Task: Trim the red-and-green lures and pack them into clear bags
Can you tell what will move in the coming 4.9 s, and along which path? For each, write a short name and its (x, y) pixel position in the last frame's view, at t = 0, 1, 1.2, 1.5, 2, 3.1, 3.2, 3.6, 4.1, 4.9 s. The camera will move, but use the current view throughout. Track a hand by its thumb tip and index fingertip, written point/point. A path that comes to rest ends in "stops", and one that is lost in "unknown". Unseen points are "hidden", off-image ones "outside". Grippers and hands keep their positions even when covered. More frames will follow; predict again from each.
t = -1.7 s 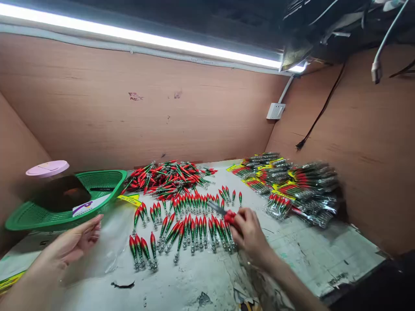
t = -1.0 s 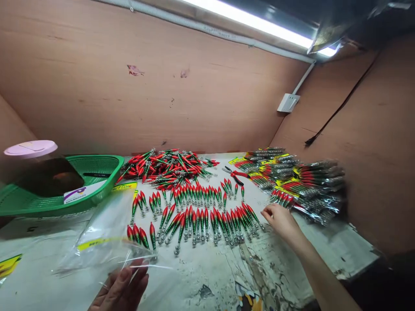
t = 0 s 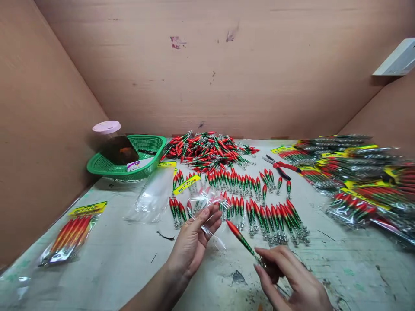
clear bag with yellow header: (201, 206) (208, 221) (207, 221) (203, 223) (209, 225) (207, 222) (208, 223) (208, 223) (208, 226) (211, 225)
red-and-green lure: (241, 238) (211, 224) (210, 225) (204, 225) (210, 228) (208, 227) (209, 226) (208, 229) (206, 230) (208, 232)
red-and-green lure: (294, 213) (294, 213) (294, 213) (294, 213) (296, 215) hidden hidden (213, 223) (211, 226) (214, 228)
red-and-green lure: hidden hidden hidden hidden hidden (287, 216) (287, 216) (287, 216) (287, 216) (241, 248)
left hand: (208, 210)/(213, 206) (212, 213)/(223, 207) (216, 218)/(222, 212) (210, 217)/(219, 212) (216, 220)/(225, 217) (212, 216)/(221, 212) (213, 217)/(221, 211) (216, 220)/(221, 209) (211, 218)/(222, 212) (214, 220)/(225, 215)
right hand: (258, 271)/(255, 255) (240, 243)/(235, 233) (229, 247)/(225, 251) (302, 238)/(295, 229) (305, 225)/(304, 226) unknown

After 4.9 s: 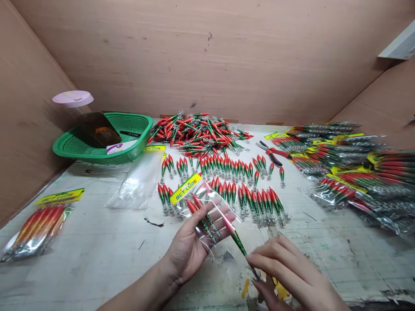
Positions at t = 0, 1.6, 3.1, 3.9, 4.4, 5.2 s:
clear bag with yellow header: (203, 212) (207, 215) (212, 216) stops
red-and-green lure: (200, 219) (205, 223) stops
red-and-green lure: (206, 214) (210, 218) (212, 222) stops
red-and-green lure: (235, 236) (213, 212) (217, 214) stops
red-and-green lure: (277, 202) (241, 235) (222, 211) stops
red-and-green lure: hidden (276, 203) (251, 237) (232, 220) (231, 217) (230, 215)
left hand: (207, 206)/(217, 201) (214, 211)/(220, 205) (215, 213)/(221, 204) (215, 213)/(222, 204) (216, 213)/(223, 206) (217, 212)/(229, 211)
right hand: (258, 275)/(246, 263) (261, 264)/(247, 251) (278, 275)/(266, 250) (264, 258)/(253, 250) (260, 248)/(248, 238) (260, 249)/(249, 246)

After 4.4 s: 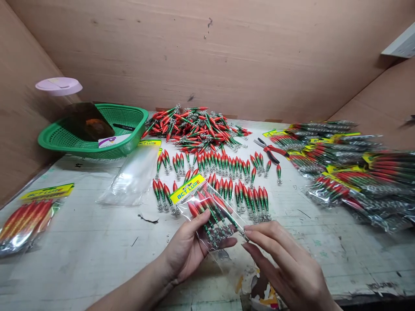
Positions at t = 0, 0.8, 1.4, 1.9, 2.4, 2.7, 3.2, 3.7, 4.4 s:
clear bag with yellow header: (206, 214) (207, 214) (214, 223) (209, 238) (207, 240) (209, 238) (210, 239) (209, 250) (214, 251)
red-and-green lure: (201, 221) (202, 221) (206, 225) (199, 245) (198, 248) (199, 245) (199, 245) (199, 257) (204, 255)
red-and-green lure: (207, 218) (207, 219) (211, 222) (204, 242) (204, 245) (204, 243) (204, 243) (205, 254) (209, 253)
red-and-green lure: (211, 212) (213, 213) (216, 220) (209, 240) (209, 243) (209, 243) (210, 243) (211, 253) (215, 251)
red-and-green lure: (217, 209) (218, 211) (221, 219) (214, 239) (214, 242) (214, 242) (215, 243) (216, 253) (220, 251)
red-and-green lure: (228, 215) (227, 213) (228, 219) (220, 241) (220, 246) (220, 245) (222, 246) (222, 253) (226, 254)
left hand: (212, 211)/(219, 203) (212, 210)/(225, 208) (229, 238)/(226, 216) (207, 276)/(180, 232) (207, 281)/(181, 233) (200, 274)/(181, 231) (185, 298)/(197, 285) outside outside
right hand: (255, 246)/(244, 237) (256, 247)/(245, 245) (249, 248)/(241, 250) (216, 299)/(211, 303) (214, 310)/outside (303, 253)/(301, 254) outside/(222, 300) outside (244, 310)/outside

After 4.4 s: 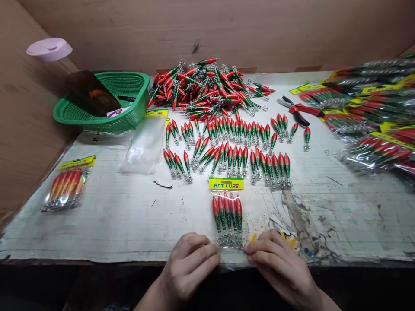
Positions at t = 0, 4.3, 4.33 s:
clear bag with yellow header: (227, 213) (357, 118) (357, 118)
left hand: (213, 264)/(221, 259) (218, 180)/(202, 184) (225, 185)/(207, 187)
right hand: (257, 261)/(249, 263) (243, 194)/(242, 170) (239, 191)/(240, 170)

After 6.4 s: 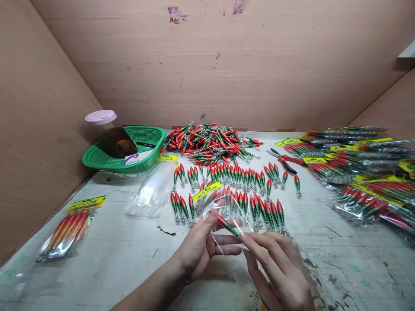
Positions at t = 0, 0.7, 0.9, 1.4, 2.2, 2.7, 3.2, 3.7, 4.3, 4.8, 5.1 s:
clear bag with yellow header: (220, 216) (216, 217) (218, 218) (220, 218) (219, 218) (216, 218) (219, 219) (221, 222) (218, 221) (225, 222) (226, 224)
red-and-green lure: (226, 224) (211, 220) (213, 219) (216, 220) (216, 220) (211, 221) (214, 222) (215, 226) (211, 226) (218, 230) (218, 232)
red-and-green lure: hidden (282, 213) (286, 213) (252, 265) (220, 214) (215, 216) (219, 219) (220, 222) (216, 222) (222, 225) (223, 226)
red-and-green lure: hidden hidden (281, 213) (281, 213) (281, 213) (287, 213) (249, 242) (227, 220) (222, 219) (227, 222) (228, 222)
red-and-green lure: hidden hidden hidden hidden hidden hidden (270, 211) (270, 211) (295, 224) (240, 227) (235, 220)
left hand: (222, 210)/(229, 207) (217, 214)/(223, 208) (219, 217)/(225, 208) (224, 218)/(229, 210) (226, 223)/(222, 207) (221, 217)/(224, 209) (226, 219)/(229, 215) (222, 218)/(226, 209) (222, 216)/(225, 210) (228, 221)/(235, 217) (230, 223)/(236, 218)
right hand: (253, 254)/(241, 238) (295, 234)/(285, 224) (294, 233)/(283, 225) outside/(268, 302) (295, 246)/(288, 234) (295, 237)/(287, 231) (266, 276)/(253, 260) (277, 238)/(272, 232) (317, 265)/(311, 250) (271, 267)/(259, 255) (273, 247)/(271, 250)

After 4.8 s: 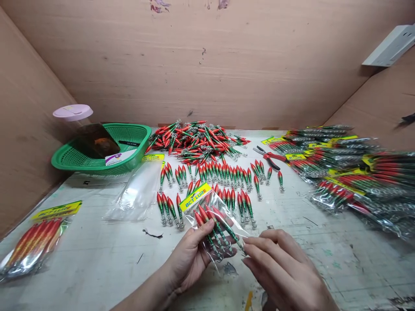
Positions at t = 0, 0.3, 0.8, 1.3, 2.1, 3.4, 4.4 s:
clear bag with yellow header: (213, 221) (213, 223) (211, 223) (209, 222) (212, 223) (219, 244) (220, 244)
red-and-green lure: (205, 230) (205, 231) (203, 228) (203, 229) (204, 230) (212, 253) (211, 251)
red-and-green lure: (209, 224) (210, 225) (208, 224) (208, 226) (210, 227) (218, 249) (217, 248)
red-and-green lure: (215, 221) (216, 221) (213, 221) (214, 221) (215, 222) (225, 248) (223, 246)
red-and-green lure: (226, 225) (222, 218) (219, 217) (219, 218) (220, 219) (229, 242) (228, 241)
red-and-green lure: (257, 185) (257, 185) (260, 184) (251, 196) (229, 225) (236, 244) (234, 236)
left hand: (215, 220)/(222, 215) (217, 222)/(223, 216) (214, 219)/(218, 214) (215, 220)/(220, 216) (218, 221)/(221, 220) (234, 258)/(233, 241) (236, 251)/(234, 244)
right hand: (256, 262)/(244, 252) (257, 242)/(255, 245) (265, 201)/(264, 199) unknown

